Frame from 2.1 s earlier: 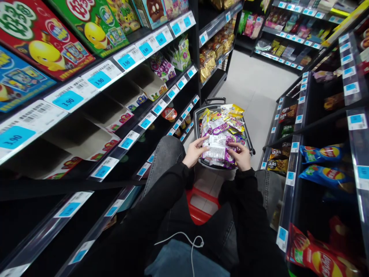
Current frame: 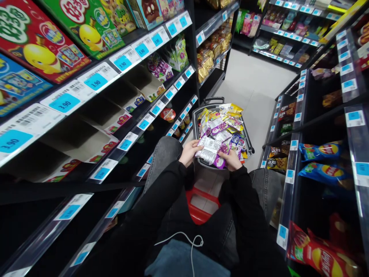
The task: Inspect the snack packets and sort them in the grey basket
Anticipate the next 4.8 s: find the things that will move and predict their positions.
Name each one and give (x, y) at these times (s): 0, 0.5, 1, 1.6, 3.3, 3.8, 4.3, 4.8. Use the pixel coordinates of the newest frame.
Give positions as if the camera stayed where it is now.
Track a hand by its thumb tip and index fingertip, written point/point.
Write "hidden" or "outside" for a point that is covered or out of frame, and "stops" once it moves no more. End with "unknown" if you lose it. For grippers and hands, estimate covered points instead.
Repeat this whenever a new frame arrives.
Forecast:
purple and white snack packet: (213, 152) (208, 149) (205, 130) (204, 133) (203, 130) stops
purple and white snack packet: hidden (230, 153) (230, 153) (228, 150) (233, 122) stops
left hand: (206, 147)/(202, 142) (206, 143)/(207, 146) (209, 124)/(200, 125) (205, 124)/(202, 119) (205, 168)/(206, 160) (200, 179)/(203, 171) (160, 81)/(159, 71) (163, 66)/(163, 65)
right hand: (217, 152)/(218, 149) (209, 154)/(209, 152) (216, 158)/(215, 156) (213, 160)/(214, 159) (228, 117)/(227, 121) (252, 175)/(253, 175) (248, 177)/(250, 178) (246, 174)/(247, 176)

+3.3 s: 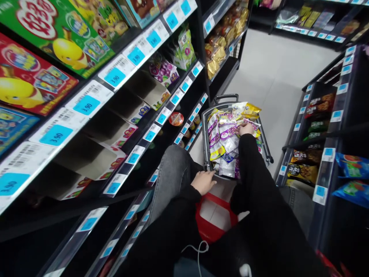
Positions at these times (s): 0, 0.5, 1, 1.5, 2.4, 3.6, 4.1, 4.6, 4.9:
purple and white snack packet: hidden hidden hidden (163, 68) (228, 189) (233, 187) stops
left hand: (216, 182)/(217, 172) (211, 196)/(214, 186) (162, 89)/(161, 76) (166, 68)/(166, 66) (217, 189)/(221, 171) (218, 194)/(222, 169) (222, 192)/(223, 174) (222, 185)/(222, 184) (221, 180)/(220, 181)
right hand: (244, 122)/(242, 126) (271, 198)/(273, 196) (267, 199)/(268, 198) (264, 194)/(265, 195) (240, 193)/(247, 171) (244, 191)/(252, 173) (243, 192)/(245, 183) (242, 191)/(242, 189) (242, 188)/(243, 188)

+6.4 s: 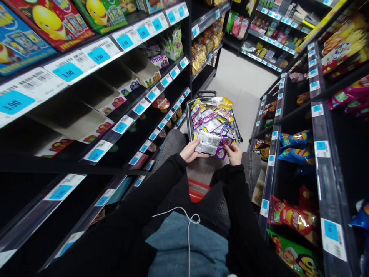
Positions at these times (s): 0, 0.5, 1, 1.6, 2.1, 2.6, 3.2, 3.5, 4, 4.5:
left hand: (201, 138)/(206, 140) (202, 147)/(205, 141) (203, 142)/(204, 139) (201, 143)/(201, 140) (202, 144)/(203, 135) (204, 151)/(205, 142) (204, 151)/(204, 145) (206, 152)/(204, 147) (204, 146)/(203, 141) (199, 143)/(199, 141)
right hand: (224, 145)/(225, 144) (227, 148)/(224, 147) (224, 146)/(226, 144) (225, 147)/(226, 145) (226, 147)/(225, 142) (218, 151)/(218, 146) (218, 151)/(215, 148) (215, 152)/(213, 149) (216, 148)/(215, 150) (219, 148)/(218, 142)

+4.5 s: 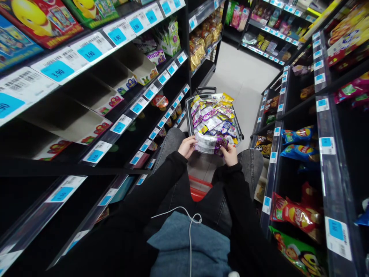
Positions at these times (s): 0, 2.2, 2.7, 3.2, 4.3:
purple and white snack packet: (210, 143) (200, 127) (203, 125) (203, 125) hidden
left hand: (199, 142)/(199, 140) (154, 61)/(154, 56) unknown
right hand: (220, 146)/(218, 141) (204, 131)/(204, 130) (206, 130)/(204, 130) (203, 132)/(200, 133) (224, 126)/(225, 121)

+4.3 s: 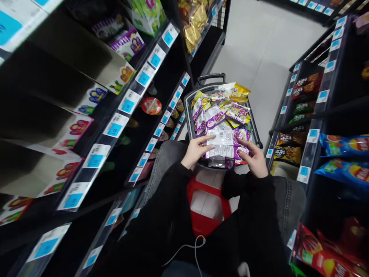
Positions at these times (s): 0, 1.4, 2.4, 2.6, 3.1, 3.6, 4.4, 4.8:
purple and white snack packet: (226, 144) (222, 151) (222, 150) (225, 152) (227, 149) (221, 172) (231, 144) (226, 155)
left hand: (215, 147)/(215, 138) (217, 148)/(220, 144) (213, 143)/(214, 140) (216, 148)/(220, 148) (213, 149)/(223, 147) (213, 172)/(224, 168) (222, 154)/(219, 149) (216, 151)/(223, 144)
right hand: (238, 151)/(238, 140) (236, 149)/(237, 150) (236, 148)/(243, 132) (237, 149)/(237, 140) (246, 143)/(240, 146) (242, 159)/(236, 158) (247, 142)/(244, 141) (245, 155)/(243, 150)

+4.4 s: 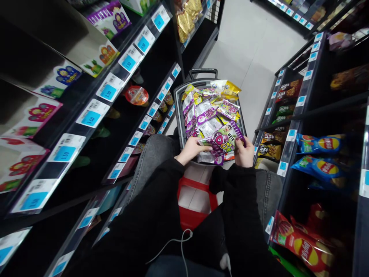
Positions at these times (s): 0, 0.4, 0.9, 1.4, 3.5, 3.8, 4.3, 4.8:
purple and white snack packet: (222, 139) (218, 149) (215, 146) (214, 144) hidden (211, 118) stops
left hand: (212, 149)/(209, 145) (207, 146)/(214, 139) (210, 147)/(207, 139) (207, 141)/(206, 139) unknown
right hand: (236, 138)/(233, 137) (234, 150)/(233, 145) (225, 147)/(226, 141) (229, 145)/(225, 144) (236, 143)/(233, 139) (232, 147)/(228, 144) (231, 147)/(226, 145) (229, 147)/(225, 145)

